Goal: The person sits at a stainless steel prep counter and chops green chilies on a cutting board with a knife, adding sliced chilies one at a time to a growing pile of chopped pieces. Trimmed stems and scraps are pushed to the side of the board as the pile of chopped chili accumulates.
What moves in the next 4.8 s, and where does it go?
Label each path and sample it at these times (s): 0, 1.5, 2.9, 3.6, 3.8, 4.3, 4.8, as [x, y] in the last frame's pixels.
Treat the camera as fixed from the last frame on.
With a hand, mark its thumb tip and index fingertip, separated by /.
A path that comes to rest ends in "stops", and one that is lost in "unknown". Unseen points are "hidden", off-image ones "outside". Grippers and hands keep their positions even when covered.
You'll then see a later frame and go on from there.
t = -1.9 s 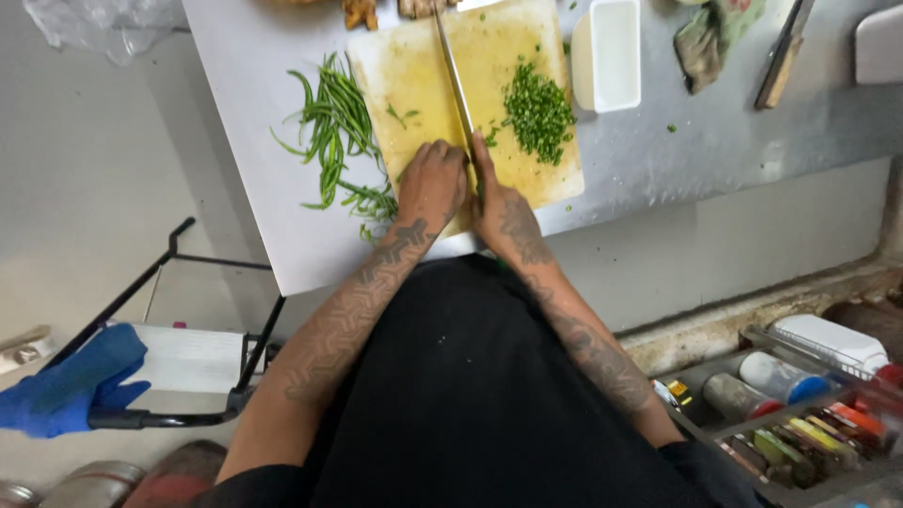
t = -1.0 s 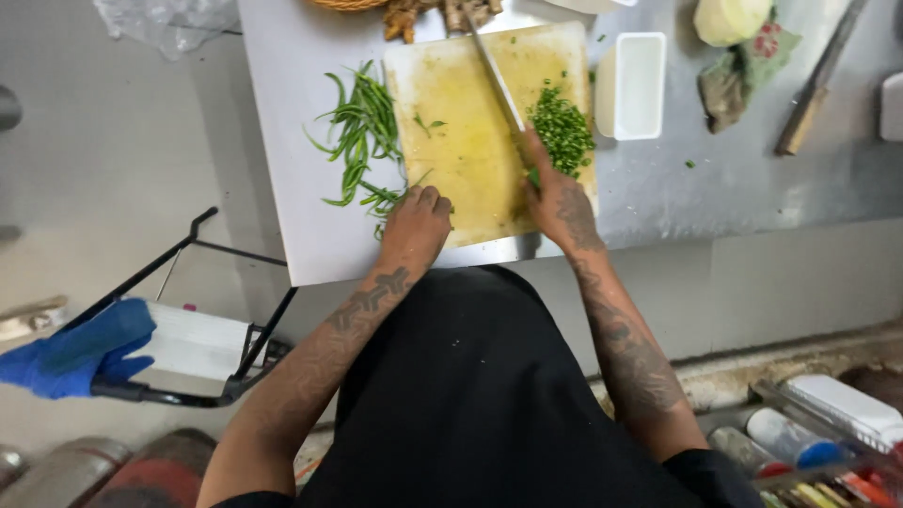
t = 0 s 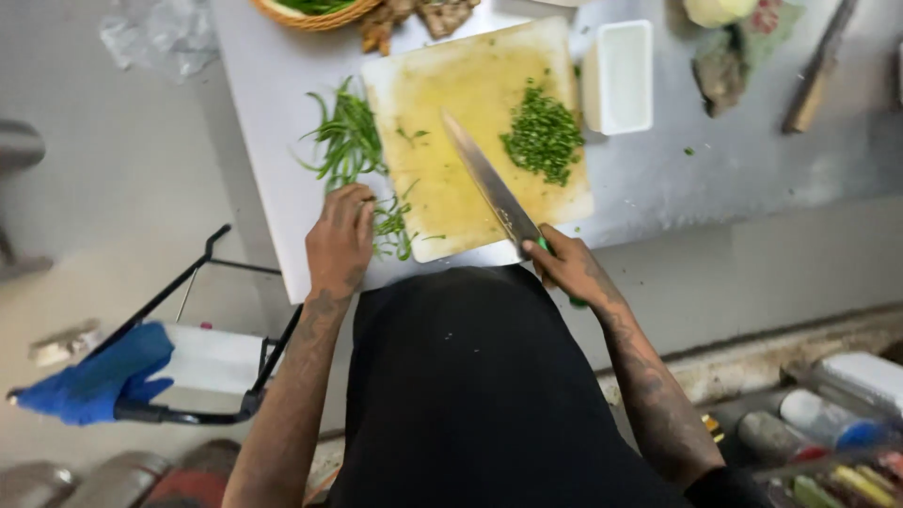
green-handled chef's knife: [504, 200] [477, 160] [474, 151] [467, 135] [498, 145] [492, 197] [499, 184]
left hand: [374, 206]/[370, 193] [465, 199]/[473, 189] [464, 206]/[467, 192] [466, 208]/[467, 196] [410, 206]/[412, 196] [402, 259]/[394, 244] [378, 214]/[376, 200]
right hand: [526, 241]/[538, 253] [510, 218]/[521, 195] [496, 243]/[500, 183] [491, 222]/[498, 164] [518, 211]/[525, 164] [517, 260]/[526, 218] [520, 240]/[528, 204]

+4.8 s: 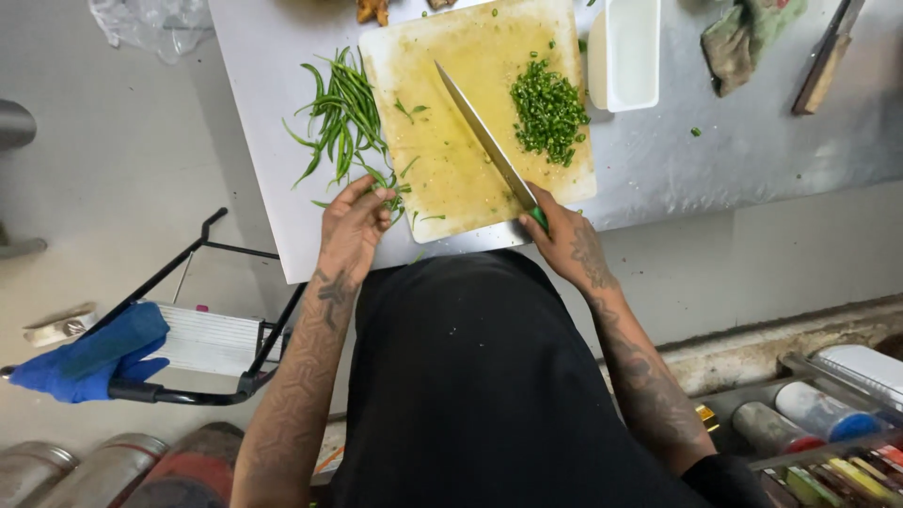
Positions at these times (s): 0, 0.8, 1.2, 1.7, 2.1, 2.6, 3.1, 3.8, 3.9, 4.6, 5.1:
green-handled chef's knife: [501, 159] [529, 160] [506, 151] [506, 154] [509, 159] [491, 126] [502, 150] [503, 139] [492, 125] [483, 115] [481, 134]
green chili: [381, 195] [489, 169] [493, 166] [497, 158] [497, 159] [498, 157] [496, 157] [496, 158] [494, 157] [488, 162] hidden
left hand: [377, 191]/[375, 177] [465, 182]/[484, 162] [477, 176]/[493, 152] [485, 172]/[490, 150] [482, 171]/[490, 155] [480, 173]/[489, 156] [479, 173]/[488, 157] [474, 171]/[487, 155] [475, 171]/[484, 158] [482, 172]/[479, 164] [479, 170]/[476, 163]
right hand: [522, 217]/[530, 180] [537, 217]/[546, 194] [525, 219]/[534, 192] [526, 223]/[538, 204] [536, 223]/[546, 206] [520, 199]/[532, 187] [524, 227]/[526, 178] [525, 222]/[527, 164] [512, 213]/[520, 159] [506, 202]/[510, 147] [497, 216]/[507, 157]

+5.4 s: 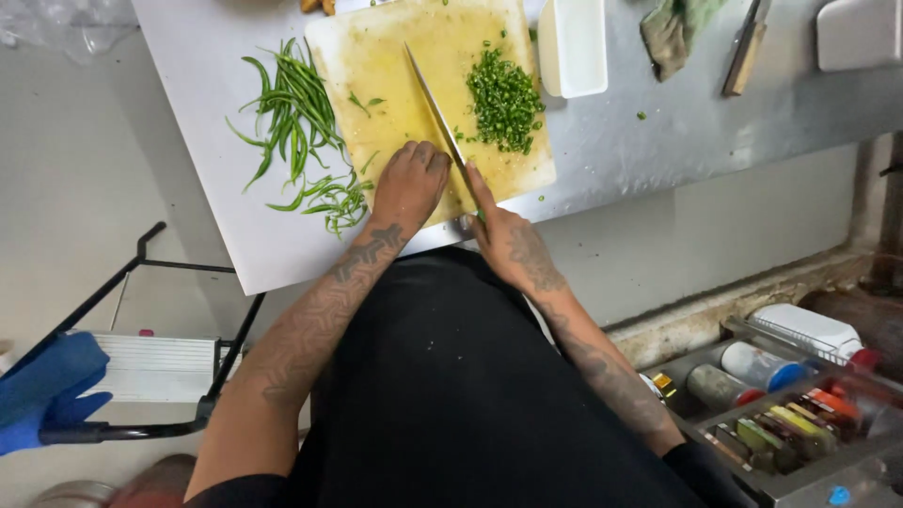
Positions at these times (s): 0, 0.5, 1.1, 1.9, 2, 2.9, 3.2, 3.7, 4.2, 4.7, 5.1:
green-handled chef's knife: [450, 140] [463, 95] [455, 143] [457, 147] [457, 146] [452, 145] [465, 156] [442, 122] [445, 137] [438, 133] [430, 128]
curved green chili: [286, 206] [286, 206] [301, 198] [448, 176] [444, 165] [452, 162] [449, 167] [448, 167] [449, 166] [446, 165] [441, 170]
left hand: [444, 166]/[440, 159] [404, 202]/[403, 193] [305, 211]/[296, 189] [423, 182]/[423, 174] [427, 186]/[427, 169] [434, 182]/[447, 170] [426, 183]/[442, 169] [428, 180]/[436, 170] [435, 181]/[430, 172] stops
right hand: [468, 216]/[474, 155] [483, 173]/[490, 117] [483, 208]/[490, 169] [483, 213]/[491, 187] [483, 214]/[491, 187] [483, 210]/[491, 188] [498, 235]/[491, 182] [474, 207]/[476, 159] [475, 226]/[475, 168] [464, 226]/[466, 171] [457, 221]/[459, 163]

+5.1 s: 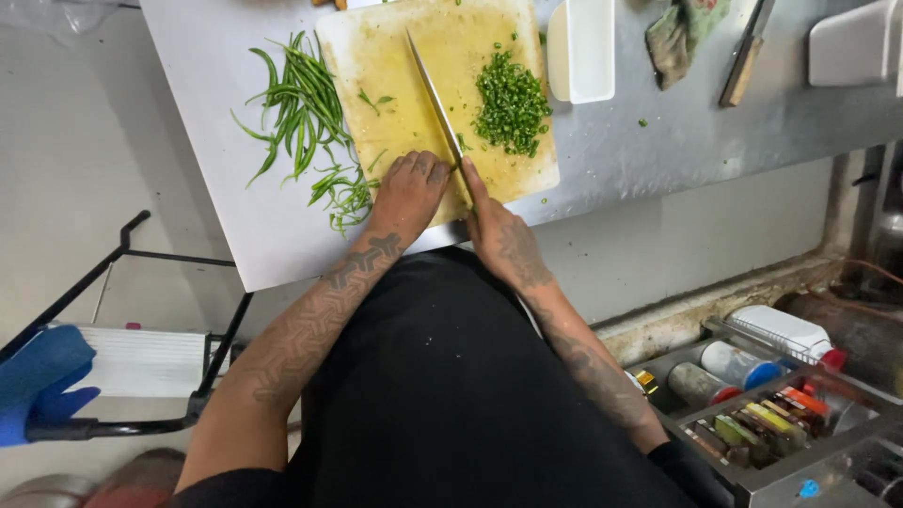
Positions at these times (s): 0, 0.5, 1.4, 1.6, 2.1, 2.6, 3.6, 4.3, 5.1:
green-handled chef's knife: [446, 124] [458, 134] [470, 132] [458, 105] [485, 138] [472, 159] [493, 148] [452, 127] [447, 130]
green chili: hidden hidden hidden hidden hidden [321, 183] [404, 171] [457, 163] [455, 164]
left hand: [443, 179]/[439, 170] [424, 189]/[426, 175] [460, 143]/[456, 139] [458, 144]/[455, 139] [387, 203]/[389, 192] [314, 200]/[308, 187] [407, 174]/[395, 163] [441, 172]/[449, 158] [442, 174]/[441, 168]
right hand: [469, 219]/[474, 160] [479, 219]/[489, 161] [494, 218]/[500, 164] [487, 186]/[496, 133] [502, 212]/[511, 196] [490, 214]/[496, 228] [503, 212]/[511, 219] [486, 206]/[486, 159] [473, 219]/[473, 160]

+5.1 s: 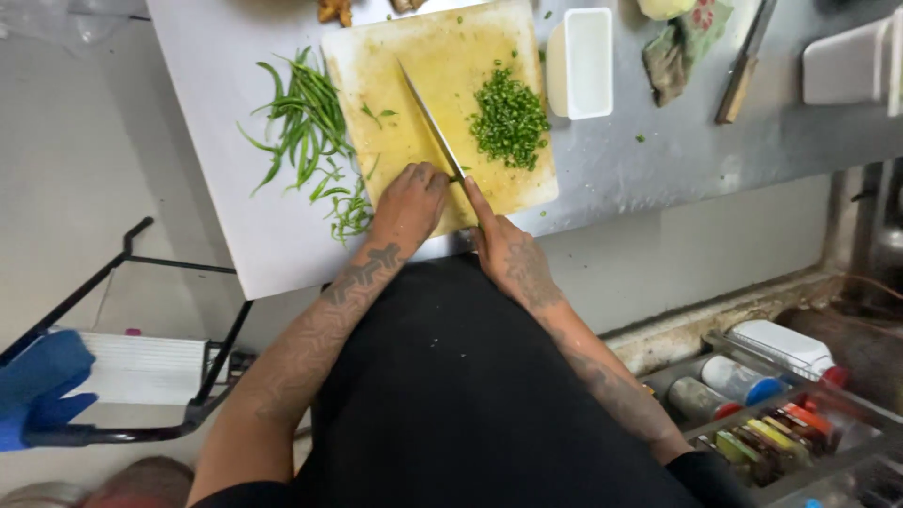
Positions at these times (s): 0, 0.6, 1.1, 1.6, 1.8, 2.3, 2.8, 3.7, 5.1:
green-handled chef's knife: [444, 147] [431, 133] [427, 136] [469, 129] [447, 179] [468, 155] [477, 169] [452, 121] [478, 197]
short green chili: hidden hidden hidden hidden hidden [367, 176] [465, 169] [464, 169] hidden
small green chili scrap: [368, 113] [368, 113] [368, 113] [368, 113] [368, 113] [440, 107] [491, 73] [491, 73] hidden
left hand: [440, 189]/[439, 183] [437, 196]/[435, 184] [440, 194]/[434, 185] [324, 204]/[317, 191] [331, 202]/[328, 189] [360, 184]/[353, 178] [459, 180]/[457, 171] [456, 180]/[447, 172] [360, 198]/[364, 189]
right hand: [470, 233]/[470, 176] [465, 224]/[461, 167] [452, 227]/[455, 167] [496, 201]/[503, 145] [483, 243]/[485, 191] [495, 219]/[502, 172] [508, 250]/[507, 199] [476, 217]/[483, 159] [506, 259]/[504, 236]

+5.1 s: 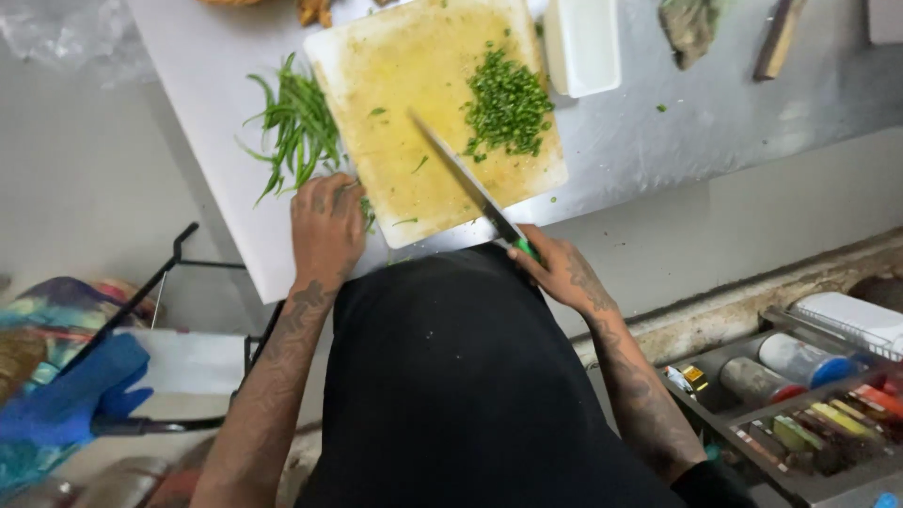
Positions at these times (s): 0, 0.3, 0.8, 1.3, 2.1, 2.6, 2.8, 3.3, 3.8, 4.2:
green-handled chef's knife: [478, 193] [486, 162] [482, 157] [485, 150] [506, 147] [496, 144] [496, 134] [477, 141] [462, 141] [445, 125]
slender green chili: hidden hidden hidden hidden hidden [381, 201] [454, 145] [465, 160] [460, 162] [454, 165]
left hand: [358, 201]/[360, 192] [434, 202]/[430, 169] [403, 258]/[403, 238] [489, 305]/[482, 297] [327, 183]/[313, 168] [381, 215]/[375, 195] [439, 173]/[442, 158] [438, 184]/[452, 170] [450, 183]/[445, 175] [446, 178]/[440, 172]
right hand: [509, 256]/[508, 232] [506, 224]/[509, 199] [504, 224]/[508, 200] [504, 219]/[509, 199] [521, 215]/[526, 198] [512, 212]/[519, 202] [519, 201]/[528, 182] [502, 212]/[512, 165] [495, 225]/[488, 175] [481, 212]/[478, 161]

